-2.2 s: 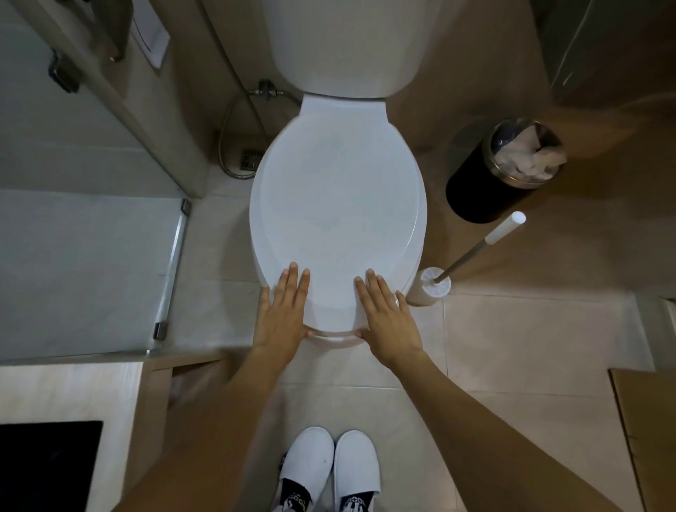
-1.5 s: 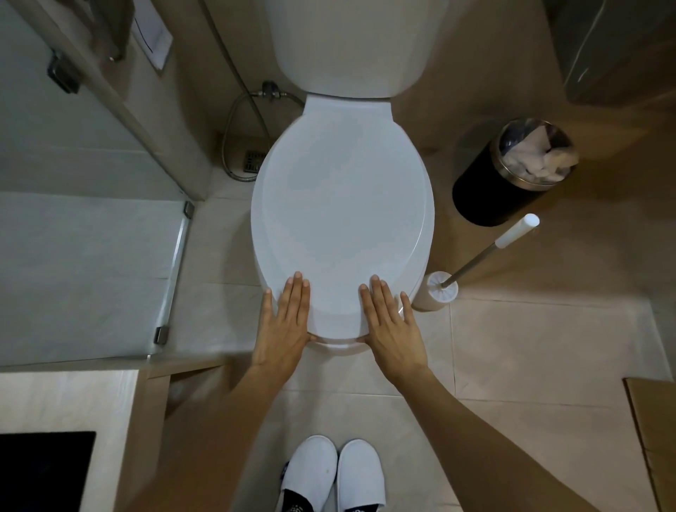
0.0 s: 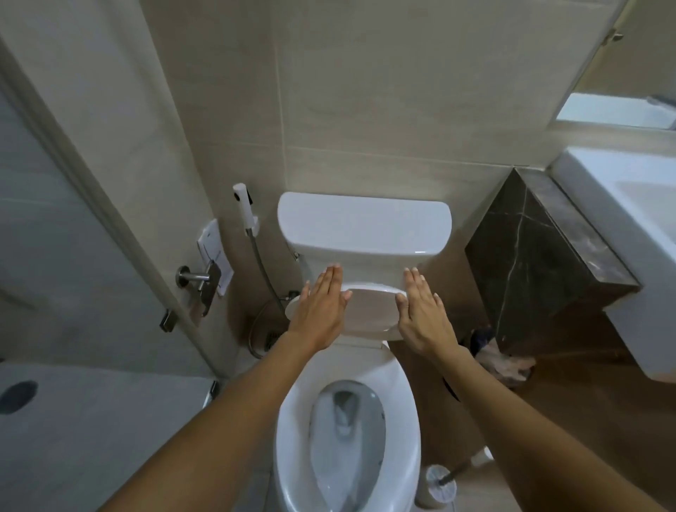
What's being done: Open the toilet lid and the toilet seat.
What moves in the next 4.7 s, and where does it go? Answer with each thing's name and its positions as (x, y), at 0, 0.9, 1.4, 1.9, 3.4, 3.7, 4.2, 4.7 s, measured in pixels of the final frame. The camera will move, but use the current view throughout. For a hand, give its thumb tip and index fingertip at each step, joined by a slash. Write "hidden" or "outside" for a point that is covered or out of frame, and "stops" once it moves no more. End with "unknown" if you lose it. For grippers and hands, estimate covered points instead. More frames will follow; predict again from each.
white toilet lid: (359, 308) (365, 281) stops
white toilet seat: (348, 433) (348, 433) (348, 433) (348, 433) (346, 429) (347, 429) (350, 433) (356, 393)
left hand: (347, 289)/(337, 264) (358, 238)/(347, 212) (348, 299)/(335, 266) (323, 475)/(310, 427) outside/(311, 498) outside/(311, 506) outside/(318, 501) (327, 440)/(323, 395)
right hand: (400, 292)/(407, 268) (398, 233)/(407, 214) (394, 303)/(408, 275) (389, 482)/(404, 438) outside/(362, 506) outside outside (402, 464)/(399, 416)

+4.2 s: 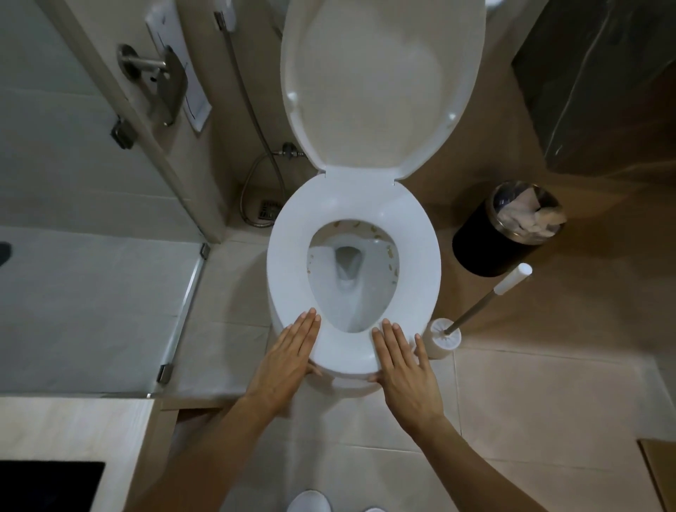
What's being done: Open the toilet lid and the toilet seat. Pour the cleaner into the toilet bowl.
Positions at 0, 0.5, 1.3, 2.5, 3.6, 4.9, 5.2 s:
white toilet seat: (354, 274) (366, 207) (379, 90) (394, 30) (392, 41) stops
left hand: (310, 391)/(319, 317) (331, 204)/(325, 153) outside outside unknown
right hand: (387, 381)/(383, 330) (435, 227)/(432, 182) outside outside unknown

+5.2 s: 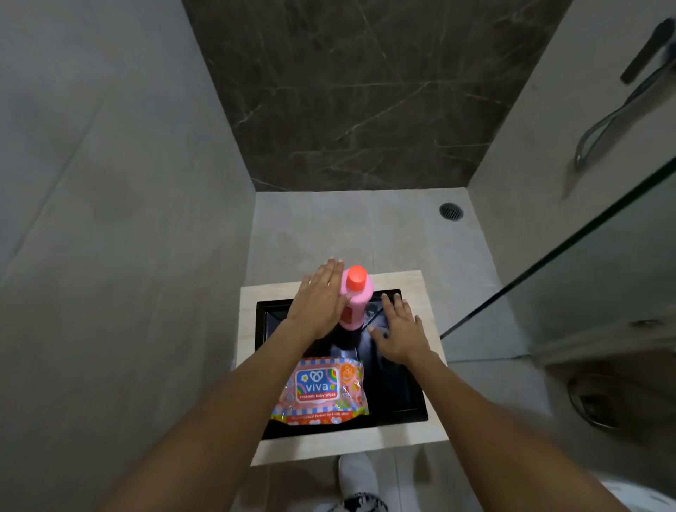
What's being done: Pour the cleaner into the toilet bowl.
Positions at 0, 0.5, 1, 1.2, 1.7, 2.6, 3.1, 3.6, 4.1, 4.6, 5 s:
pink cleaner bottle: (355, 302) (351, 298) (323, 288) (327, 292) (371, 327) outside outside outside outside outside outside
orange bottle cap: (357, 278) (351, 282) (307, 267) (310, 273) (342, 298) outside outside outside outside outside outside
left hand: (348, 290)/(339, 257) (332, 290)/(356, 264) (304, 266)/(302, 250) (307, 272)/(305, 257) (351, 294)/(337, 285) outside outside outside outside outside outside
right hand: (371, 326)/(386, 292) (328, 307)/(359, 282) (317, 306)/(329, 284) (321, 311)/(334, 289) (356, 350)/(378, 307) outside outside outside outside outside outside

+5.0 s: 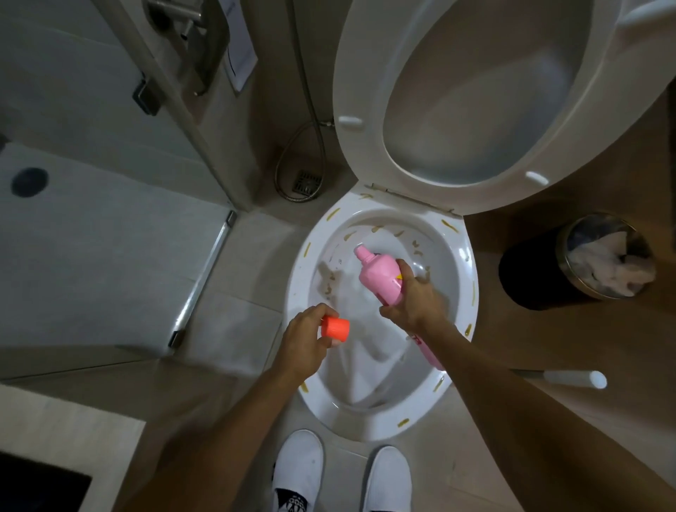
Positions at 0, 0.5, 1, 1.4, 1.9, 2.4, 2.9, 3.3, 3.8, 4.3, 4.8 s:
pink cleaner bottle: (395, 293) (389, 278) (378, 308) (390, 370) (462, 392) (487, 339) (469, 272) (433, 260) (407, 292) (394, 312) (385, 325)
orange bottle cap: (335, 328) (315, 322) (301, 328) (306, 327) (335, 334) (337, 332) (336, 307) (327, 273) (339, 242) (363, 284) (361, 294)
left hand: (331, 341)/(335, 319) (312, 336)/(313, 315) (298, 343)/(299, 320) (305, 343)/(305, 320) (334, 351)/(336, 326) (339, 347)/(338, 323) (337, 321)/(337, 298) (327, 288)/(326, 265) (342, 258)/(339, 230) (358, 300)/(375, 268) (379, 306)/(356, 263)
right hand: (383, 307)/(400, 259) (371, 289)/(393, 251) (362, 330)/(370, 279) (374, 389)/(371, 335) (441, 415)/(440, 355) (464, 347)/(487, 310) (444, 279)/(470, 244) (413, 270)/(435, 222) (383, 312)/(413, 249) (371, 342)/(401, 267) (361, 350)/(397, 275)

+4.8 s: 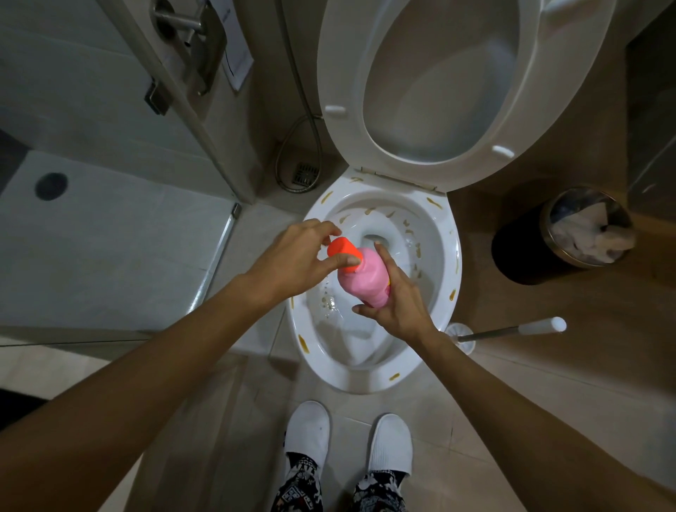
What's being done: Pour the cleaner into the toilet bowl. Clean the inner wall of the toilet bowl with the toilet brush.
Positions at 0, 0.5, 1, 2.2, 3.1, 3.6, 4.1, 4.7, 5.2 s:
pink cleaner bottle: (369, 282) (360, 283) (356, 284) (162, 392) outside outside outside stops
orange bottle cap: (344, 253) (337, 257) (331, 262) (63, 425) outside outside outside outside outside
left hand: (358, 261)/(341, 228) (352, 260)/(336, 230) (342, 267)/(331, 237) (15, 480)/(5, 422) outside outside outside outside (164, 297)/(130, 251)
right hand: (351, 307)/(379, 242) (344, 309)/(371, 242) (337, 315)/(366, 244) (154, 455)/(140, 357) outside outside outside (14, 389)/(20, 327) (296, 279)/(304, 228)

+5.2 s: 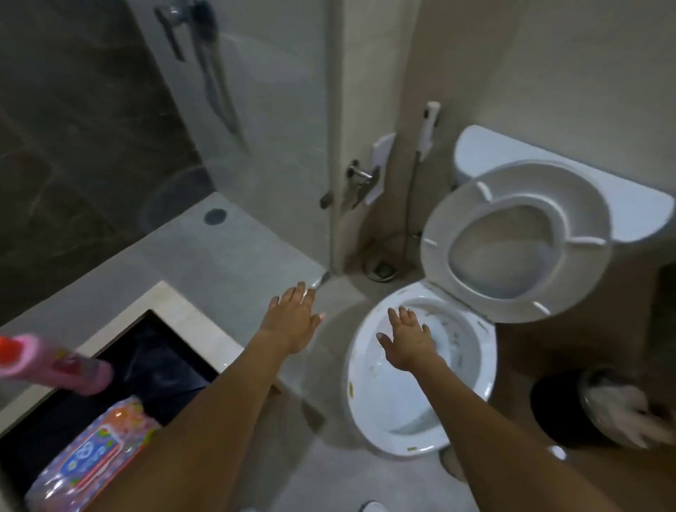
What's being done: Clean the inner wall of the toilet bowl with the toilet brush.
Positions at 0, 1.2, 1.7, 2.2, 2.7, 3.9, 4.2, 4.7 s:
toilet brush with white grip: (551, 452) (551, 452) (551, 452) (528, 445) (544, 451) (528, 355) (465, 339) (435, 329)
left hand: (321, 309)/(311, 282) (490, 295)/(498, 272) (606, 280)/(635, 261) (590, 273)/(617, 256) (596, 278)/(627, 260) (566, 201)/(591, 165) (564, 201)/(587, 160) (563, 203)/(582, 160)
right hand: (381, 330)/(392, 304) (526, 396)/(552, 387) (545, 431)/(571, 425) (517, 447)/(533, 459) (533, 459)/(543, 467) (537, 419)/(538, 404) (472, 380)/(472, 369) (438, 365)/(433, 365)

